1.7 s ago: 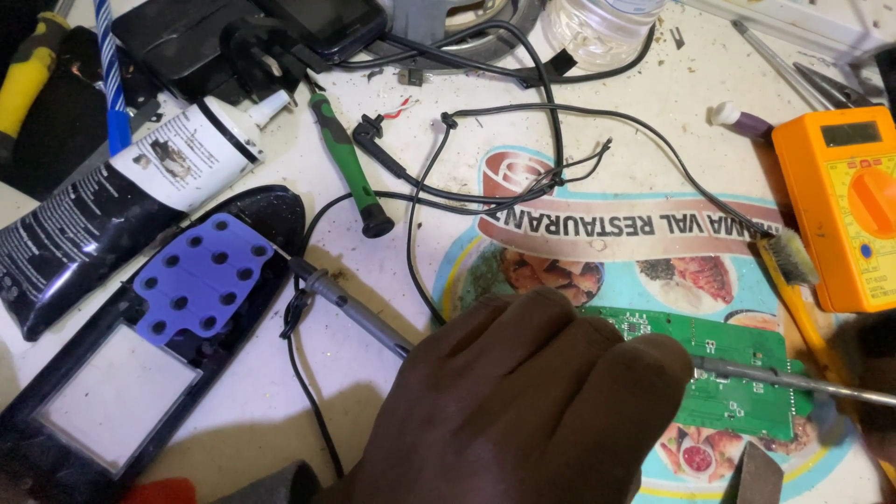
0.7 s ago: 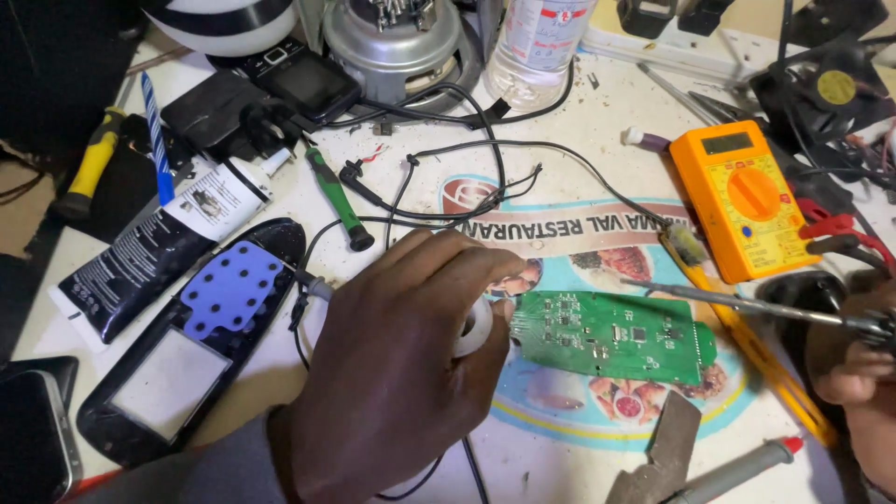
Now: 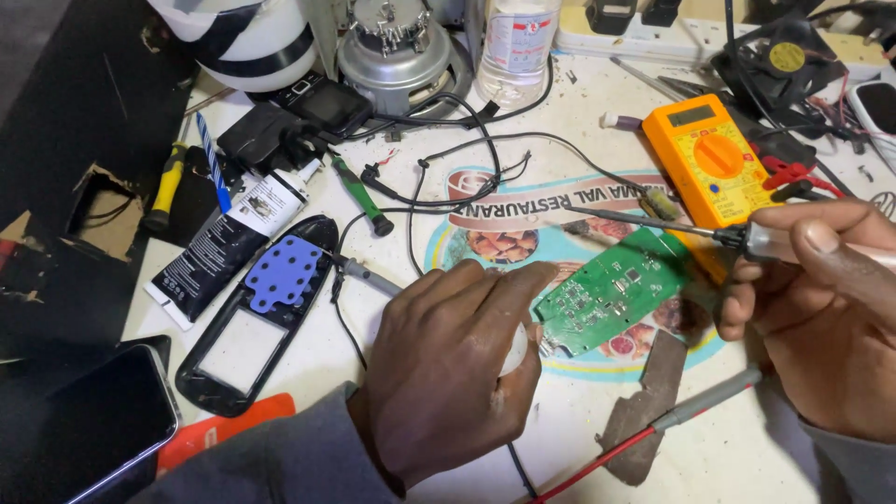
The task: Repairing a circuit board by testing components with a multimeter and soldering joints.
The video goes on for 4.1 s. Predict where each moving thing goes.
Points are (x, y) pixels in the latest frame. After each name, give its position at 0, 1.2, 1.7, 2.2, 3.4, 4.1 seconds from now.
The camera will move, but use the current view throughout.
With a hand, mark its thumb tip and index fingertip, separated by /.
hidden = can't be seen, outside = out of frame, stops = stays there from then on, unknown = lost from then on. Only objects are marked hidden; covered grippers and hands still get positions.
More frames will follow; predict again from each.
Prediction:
green circuit board: (613, 293) (618, 308) (586, 307) (587, 313) (594, 316) (593, 317)
soldering iron: (742, 238) outside hidden hidden (754, 312) (754, 310)
white solder wire spool: (510, 347) (430, 246) stops
left hand: (528, 330)/(557, 267) (545, 354)/(665, 282) (577, 351)/(614, 271) (616, 307)/(631, 293) (608, 304)/(624, 302) (608, 307)/(623, 306)
right hand: (815, 234)/(768, 224) outside unknown

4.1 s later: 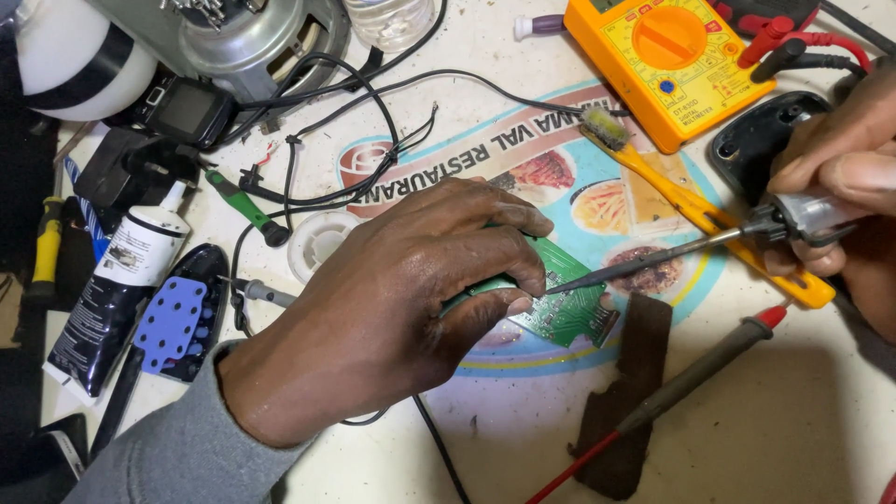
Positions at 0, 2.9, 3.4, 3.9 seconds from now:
green circuit board: (543, 287) (499, 246) (485, 233) (479, 238)
soldering iron: (763, 225) (822, 202) (828, 200) (865, 195)
left hand: (519, 293)/(536, 290) (527, 294)/(497, 205) (523, 282)/(480, 221) (507, 286)/(469, 232)
right hand: (788, 181)/(801, 244) (852, 181)/(822, 244) outside/(867, 194) (890, 176)/(865, 234)

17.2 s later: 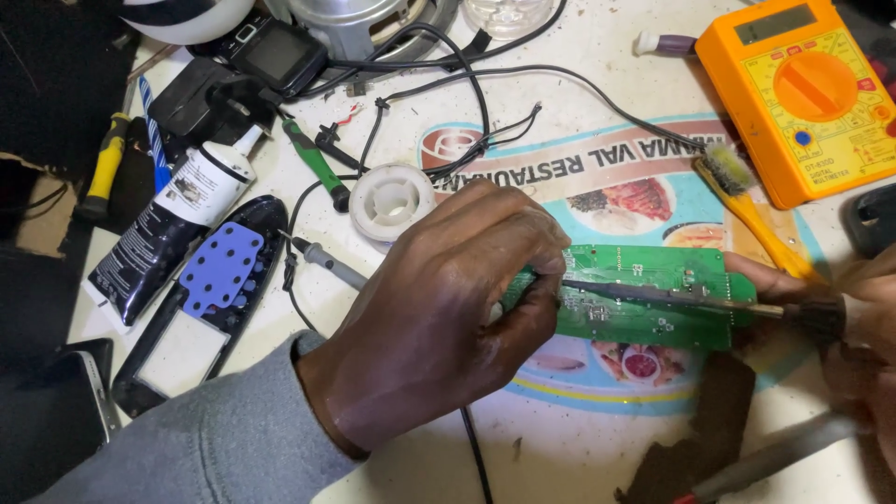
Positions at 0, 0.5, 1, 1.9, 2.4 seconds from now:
green circuit board: (630, 295) (633, 295) (627, 311) (543, 367) hidden
soldering iron: hidden hidden outside (760, 246) hidden
left hand: (552, 267)/(549, 285) (558, 269)/(554, 280) (572, 381)/(594, 222) (406, 492)/(495, 289) unknown

